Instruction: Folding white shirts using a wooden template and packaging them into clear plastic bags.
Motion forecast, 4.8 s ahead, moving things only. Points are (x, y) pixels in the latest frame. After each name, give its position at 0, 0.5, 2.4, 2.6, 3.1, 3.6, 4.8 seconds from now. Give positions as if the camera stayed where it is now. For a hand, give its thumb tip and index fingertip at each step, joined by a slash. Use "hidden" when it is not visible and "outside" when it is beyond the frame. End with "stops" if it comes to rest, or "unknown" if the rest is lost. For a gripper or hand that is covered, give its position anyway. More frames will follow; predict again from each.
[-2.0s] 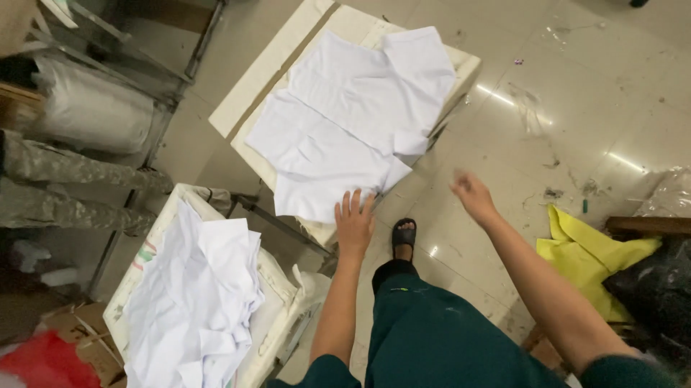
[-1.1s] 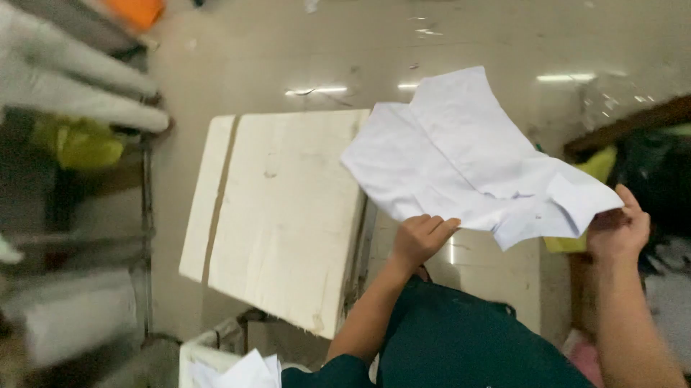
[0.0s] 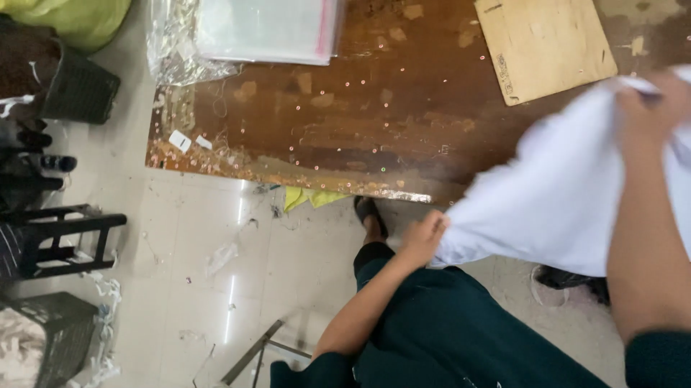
white short-sleeved shirt: (561, 194) (415, 127) (449, 118) (470, 120) (470, 120) (470, 120) (486, 109)
wooden template board: (545, 45) (545, 45) outside (435, 105) (390, 115) (395, 116) (394, 109)
left hand: (445, 223)/(443, 224) (331, 143)/(321, 132) (387, 146)/(380, 129) (351, 127)/(347, 118) (345, 115)/(330, 106) (418, 57)/(412, 47) (412, 40)/(408, 43)
right hand: (614, 96)/(628, 91) (430, 113)/(442, 95) outside (478, 55)/(487, 51) (420, 59)/(425, 51) (558, 79)/(566, 76) (462, 38)/(462, 34)

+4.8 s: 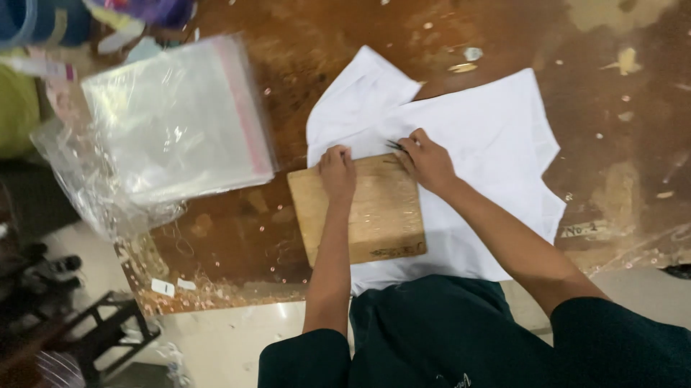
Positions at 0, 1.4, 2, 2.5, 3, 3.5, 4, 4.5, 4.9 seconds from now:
white short-sleeved shirt: (453, 172) (449, 167) (449, 168) (438, 176) (438, 176) (437, 181) (437, 190) (434, 170) (435, 172)
red-handled thread snips: (397, 145) (380, 138) (366, 136) (302, 223) (256, 231) stops
left hand: (347, 150)/(344, 153) (341, 140)/(338, 144) (297, 152)/(299, 154) (298, 229)/(304, 222) (271, 253)/(246, 247) (338, 283)/(329, 273) (385, 311)/(382, 299) (338, 252)/(344, 238) (394, 266)/(389, 250)
right hand: (403, 151)/(402, 144) (368, 140)/(371, 127) (356, 138)/(359, 127) (298, 252)/(289, 232) (477, 239)/(482, 224) (537, 269)/(562, 268) (532, 272)/(546, 281) (554, 237)/(555, 238) (444, 268)/(447, 245)

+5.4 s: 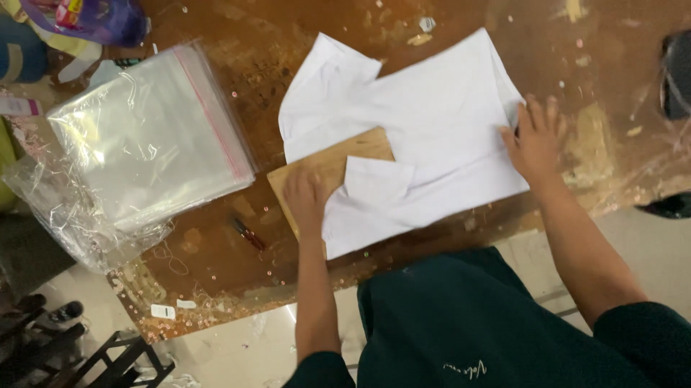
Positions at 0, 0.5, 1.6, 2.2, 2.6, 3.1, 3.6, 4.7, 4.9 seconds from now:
white short-sleeved shirt: (410, 140) (411, 145) (415, 166) (408, 163) (401, 159) (369, 177) (370, 176) (376, 160) (374, 163)
wooden template board: (333, 178) (333, 178) (333, 178) (333, 178) (333, 178) (333, 178) (333, 178) (436, 216) (437, 219)
left hand: (319, 177)/(310, 168) (296, 101)/(285, 94) (332, 204)/(319, 188) (362, 191)/(352, 177) (521, 196)/(521, 178) (406, 254)/(410, 249) (324, 274)/(326, 270) (375, 252)/(363, 247) (370, 246)/(357, 242)
right hand: (505, 128)/(519, 103) (445, 68)/(446, 62) (401, 161)/(394, 142) (478, 128)/(492, 98) (498, 97)/(501, 81) (357, 138)/(353, 131) (314, 159)/(309, 146) (430, 157)/(435, 145) (425, 157)/(433, 143)

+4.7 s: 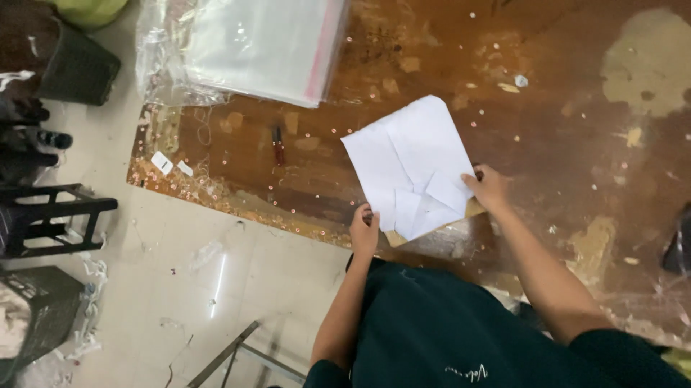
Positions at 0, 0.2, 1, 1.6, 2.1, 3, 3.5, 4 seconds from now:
white short-sleeved shirt: (410, 167) (408, 168) (407, 151) (414, 153) (416, 149) (418, 148) (411, 192) (410, 173)
wooden template board: (437, 224) (436, 227) (440, 211) (439, 211) (440, 201) (555, 174) (556, 147) (556, 147)
left hand: (376, 213)/(367, 206) (375, 206)/(365, 199) (383, 173)/(383, 155) (412, 148)/(411, 127) (415, 132)/(408, 110) (447, 199)/(446, 173) (386, 212)/(358, 197) (386, 188)/(375, 165)
right hand: (463, 175)/(471, 170) (460, 170)/(471, 166) (433, 220)/(431, 224) (444, 217)/(440, 217) (448, 196)/(443, 203) (551, 240)/(563, 242) (443, 188)/(461, 187) (424, 175)/(447, 160)

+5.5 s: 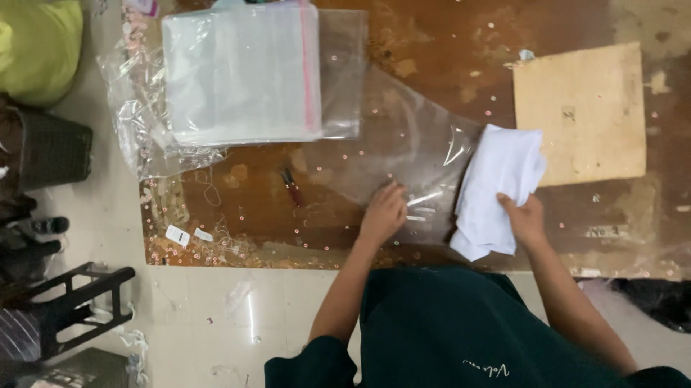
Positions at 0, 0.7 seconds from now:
white short-sleeved shirt: (497, 191) (542, 231)
clear plastic bag: (399, 151) (424, 158)
left hand: (404, 204)/(402, 204) (478, 195)/(484, 179)
right hand: (500, 195)/(506, 197) (546, 245)/(556, 239)

